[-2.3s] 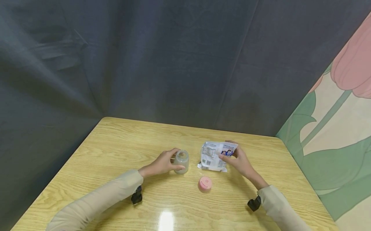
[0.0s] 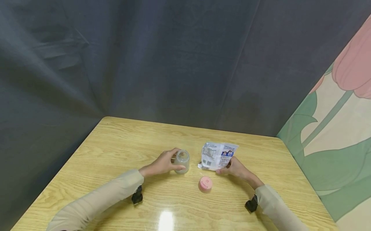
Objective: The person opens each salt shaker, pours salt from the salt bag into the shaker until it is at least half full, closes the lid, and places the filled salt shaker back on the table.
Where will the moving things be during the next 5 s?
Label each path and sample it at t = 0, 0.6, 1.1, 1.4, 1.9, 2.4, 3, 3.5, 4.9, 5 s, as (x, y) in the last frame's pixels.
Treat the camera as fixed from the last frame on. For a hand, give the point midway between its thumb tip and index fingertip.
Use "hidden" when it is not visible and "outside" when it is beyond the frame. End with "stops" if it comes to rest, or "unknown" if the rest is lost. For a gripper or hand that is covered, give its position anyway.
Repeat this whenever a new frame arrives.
white printed salt bag: (217, 157) (217, 155) (214, 153) (213, 152) (214, 147) (213, 142) (216, 138) (217, 138) stops
right hand: (221, 164) (221, 163) (221, 159) (221, 157) (222, 155) (224, 150) (227, 147) stops

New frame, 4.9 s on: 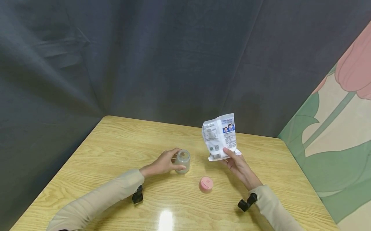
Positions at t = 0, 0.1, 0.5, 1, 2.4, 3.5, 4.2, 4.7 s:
white printed salt bag: (220, 137) (220, 137) (218, 139) (218, 139) (219, 140) (214, 143) stops
right hand: (228, 146) (228, 145) (226, 145) (224, 150) (222, 153) (218, 154) stops

